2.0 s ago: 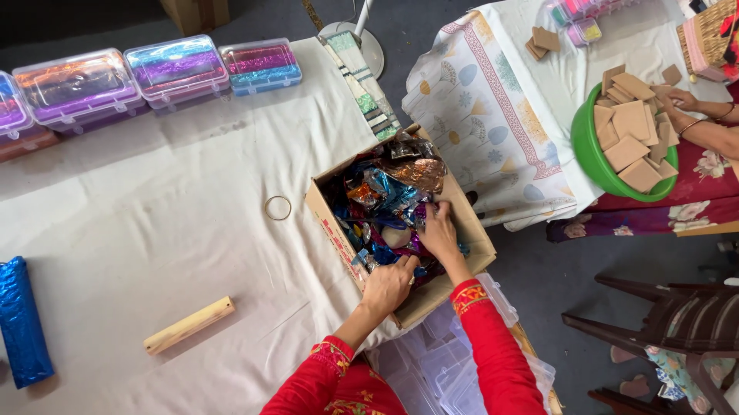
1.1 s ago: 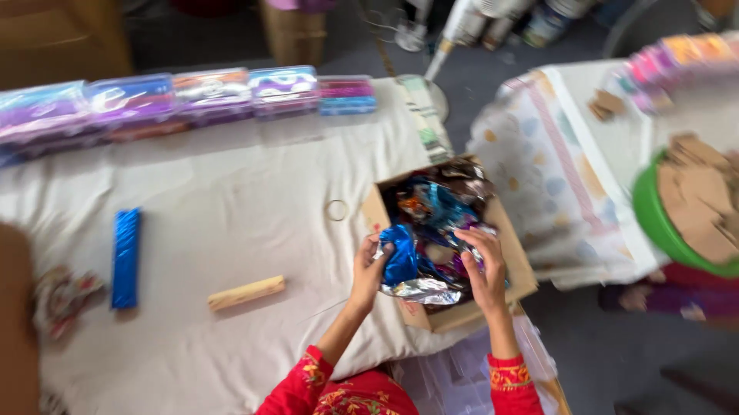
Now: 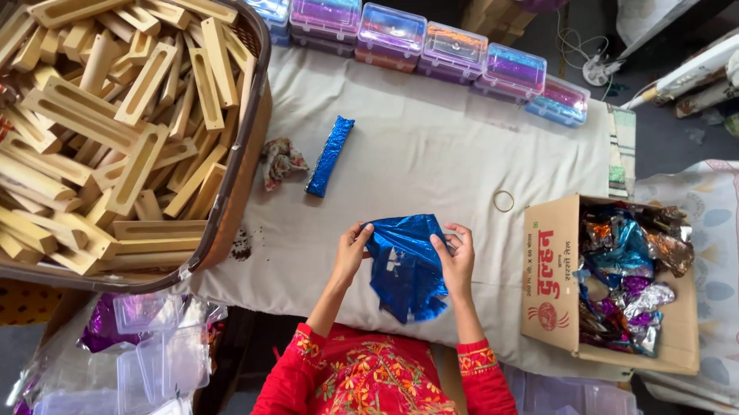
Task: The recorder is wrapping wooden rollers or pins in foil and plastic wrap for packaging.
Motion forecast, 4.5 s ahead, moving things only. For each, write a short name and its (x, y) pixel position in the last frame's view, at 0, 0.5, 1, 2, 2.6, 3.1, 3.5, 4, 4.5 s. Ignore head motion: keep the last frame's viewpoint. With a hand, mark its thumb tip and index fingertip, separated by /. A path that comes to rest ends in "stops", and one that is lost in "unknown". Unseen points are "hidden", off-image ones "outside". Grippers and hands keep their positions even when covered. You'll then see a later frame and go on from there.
blue and silver foil sheet: (406, 263) (392, 246) (411, 248) (398, 259) (417, 251) (402, 243) (396, 245) (373, 232) (340, 236)
left hand: (370, 223)/(379, 225) (376, 210)/(382, 209) (393, 228)/(392, 205) (396, 242)/(391, 229) (371, 234)/(370, 224) (357, 214)/(345, 209) (353, 219)/(355, 210) (349, 259)/(363, 245) (351, 260)/(343, 234)
right hand: (434, 237)/(446, 224) (390, 244)/(393, 228) (409, 231)/(408, 211) (424, 233)/(424, 220) (458, 216)/(456, 222) (453, 217)/(459, 215) (445, 217)/(447, 218) (412, 206)/(418, 190) (412, 233)/(414, 213)

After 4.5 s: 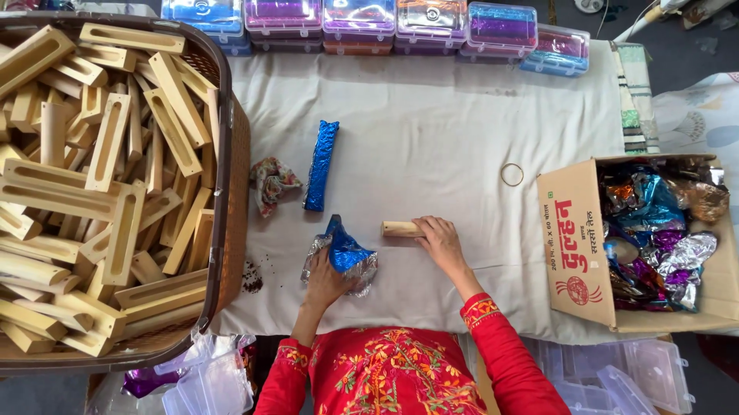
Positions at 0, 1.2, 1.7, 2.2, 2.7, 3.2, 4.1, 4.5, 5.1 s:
blue and silver foil sheet: (343, 256) (384, 224) (390, 207) (400, 247) (399, 239) (391, 238) (387, 246) (389, 234) (386, 235)
slotted wooden roller: (411, 229) (402, 271) (401, 262) hidden hidden hidden (408, 251) (405, 245) hidden
left hand: (359, 279)/(345, 253) (379, 230)/(386, 222) (392, 257)/(392, 245) (382, 251)/(385, 243) (384, 251)/(384, 242) (389, 250)/(382, 239) (373, 246)/(372, 244) (382, 248)/(379, 237) (383, 245)/(373, 237)
right hand: (416, 239)/(414, 219) (404, 272)/(403, 252) (401, 264)/(403, 244) (419, 246)/(417, 229) (417, 252)/(418, 229) (424, 249)/(423, 232) (423, 252)/(428, 236) (401, 263)/(399, 248) (405, 251)/(406, 239)

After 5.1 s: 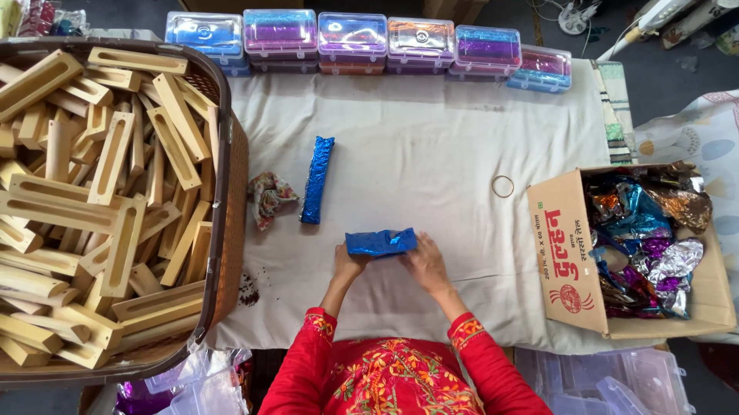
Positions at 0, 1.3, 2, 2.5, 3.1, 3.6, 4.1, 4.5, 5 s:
right hand: (400, 257)/(401, 244) (406, 255)/(403, 234) (411, 246)/(419, 235) (424, 234)/(424, 232) (405, 256)/(406, 238) (406, 259)/(407, 243) (408, 257)/(417, 231) (407, 258)/(401, 245) (407, 256)/(404, 241)

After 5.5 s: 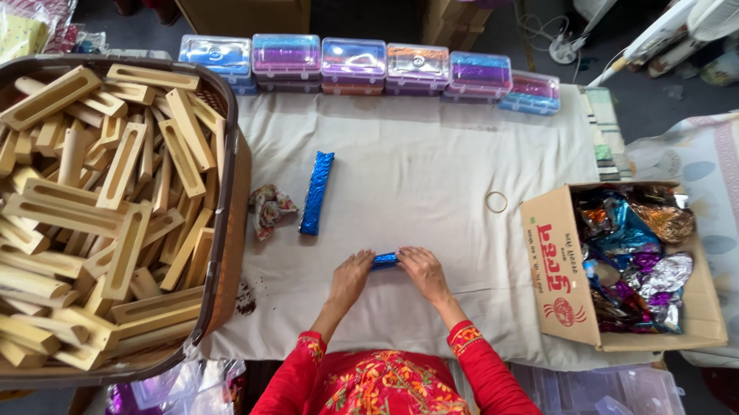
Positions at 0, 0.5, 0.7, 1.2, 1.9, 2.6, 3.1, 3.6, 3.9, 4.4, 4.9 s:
blue and silver foil sheet: (385, 259) (388, 257) (388, 256) (370, 233) (336, 183) (340, 201) stops
left hand: (372, 267)/(372, 255) (373, 266)/(377, 252) (373, 269)/(377, 249) (360, 252)/(356, 235) (334, 205)/(324, 196) (447, 236)/(465, 195) unknown
right hand: (400, 264)/(398, 252) (401, 266)/(399, 251) (400, 262)/(397, 248) (417, 265)/(431, 248) (416, 265)/(426, 249) (416, 268)/(427, 252) (415, 273)/(431, 249) (414, 273)/(430, 248) (416, 270)/(432, 246) stops

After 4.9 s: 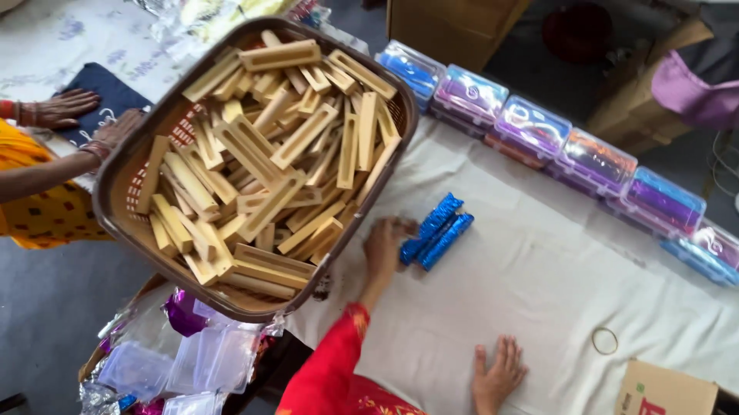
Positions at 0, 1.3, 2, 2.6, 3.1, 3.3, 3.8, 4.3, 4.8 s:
patterned cloth rag: (387, 231) (503, 352) (500, 353) (504, 348) (504, 347) (503, 348) (499, 344) (524, 379) (522, 374)
slotted wooden roller: hidden hidden (268, 146) (278, 199) (214, 143) (208, 142) (374, 232) (477, 306) (447, 265)
slotted wooden roller: hidden hidden hidden (221, 206) (200, 142) (195, 142) (353, 277) (475, 321) (473, 324)
left hand: (402, 226)/(401, 221) (271, 193)/(260, 161) (237, 147)/(241, 118) (280, 224)/(273, 216) (228, 167)/(203, 162) (224, 162)/(194, 160) (371, 270)/(368, 241) (474, 323)/(467, 302) (447, 350)/(457, 327)
right hand: (481, 347)/(504, 336) (506, 351)/(506, 344) (501, 351)/(501, 344) (502, 348)/(504, 339) (504, 348)/(506, 338) (502, 349)/(506, 338) (497, 345)/(503, 335) (517, 375)/(536, 373) (517, 374)/(532, 373)

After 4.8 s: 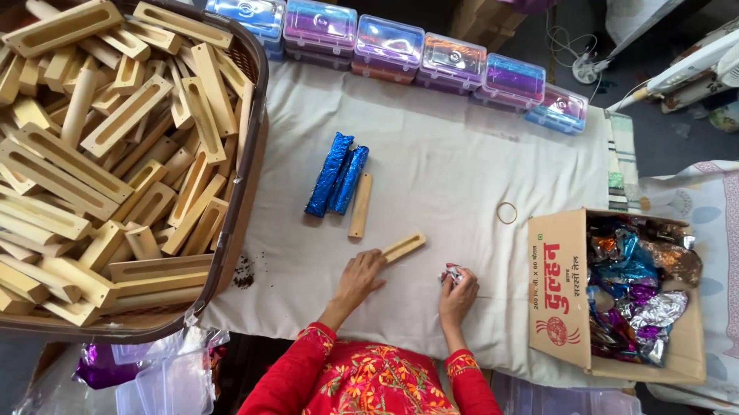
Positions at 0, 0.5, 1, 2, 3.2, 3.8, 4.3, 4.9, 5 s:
patterned cloth rag: (451, 274) (420, 257) (412, 246) (425, 235) (430, 236) (395, 254) (406, 247) (408, 247) (387, 261)
left hand: (383, 283)/(384, 260) (385, 260)/(389, 262) (377, 258)/(383, 258) stops
right hand: (449, 275)/(460, 269) (415, 263)/(426, 248) (417, 252)/(413, 235) (428, 244)/(423, 229) (436, 250)/(432, 231) (400, 269)/(394, 253) (415, 264)/(405, 248) (414, 266)/(406, 251) (397, 279)/(388, 262)

